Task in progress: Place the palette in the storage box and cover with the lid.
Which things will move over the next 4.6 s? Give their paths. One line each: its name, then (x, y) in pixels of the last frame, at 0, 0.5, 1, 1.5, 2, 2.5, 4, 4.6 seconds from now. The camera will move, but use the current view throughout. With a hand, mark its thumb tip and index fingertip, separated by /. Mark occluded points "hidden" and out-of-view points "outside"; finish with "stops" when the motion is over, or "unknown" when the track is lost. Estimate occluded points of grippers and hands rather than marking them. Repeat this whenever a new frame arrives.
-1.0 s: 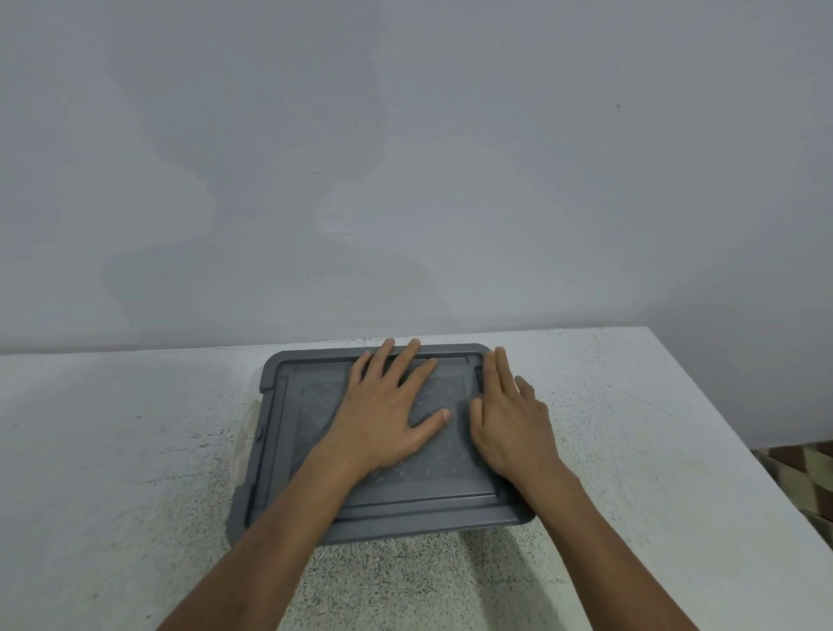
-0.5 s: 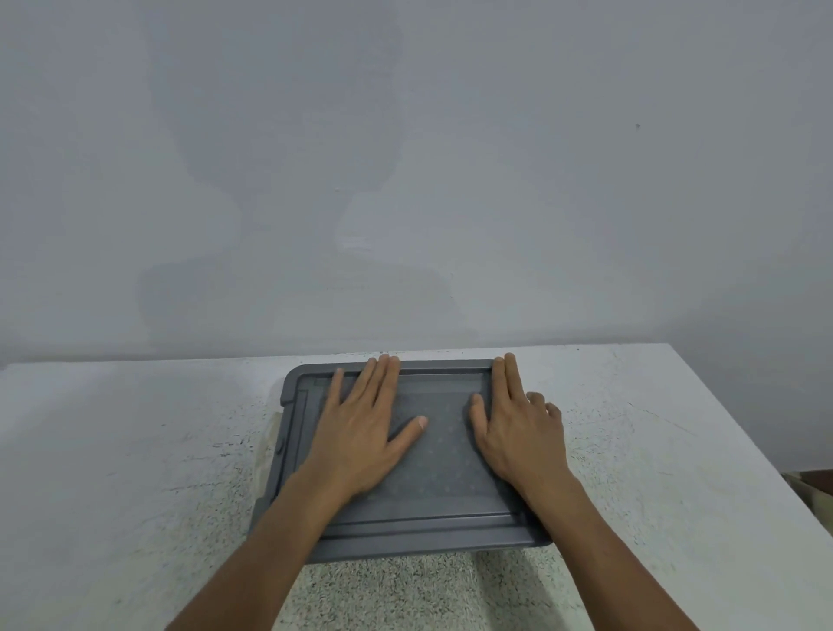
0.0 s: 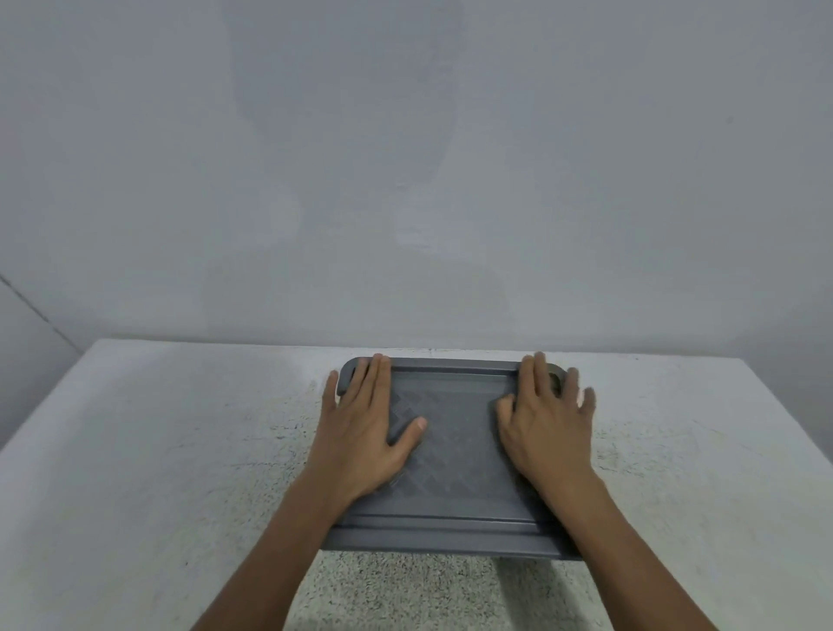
left hand: (419, 416)/(382, 351) (370, 382)/(356, 332) (327, 409)/(355, 418) (322, 412)/(348, 408) (354, 416)/(345, 401) (349, 406)/(335, 370) (456, 561)/(409, 437) (454, 550)/(408, 440)
right hand: (508, 396)/(532, 370) (393, 404)/(409, 371) (371, 407)/(390, 350) (367, 410)/(389, 350) (367, 410)/(389, 350) (370, 414)/(389, 357) (476, 543)/(504, 452) (470, 545)/(496, 448)

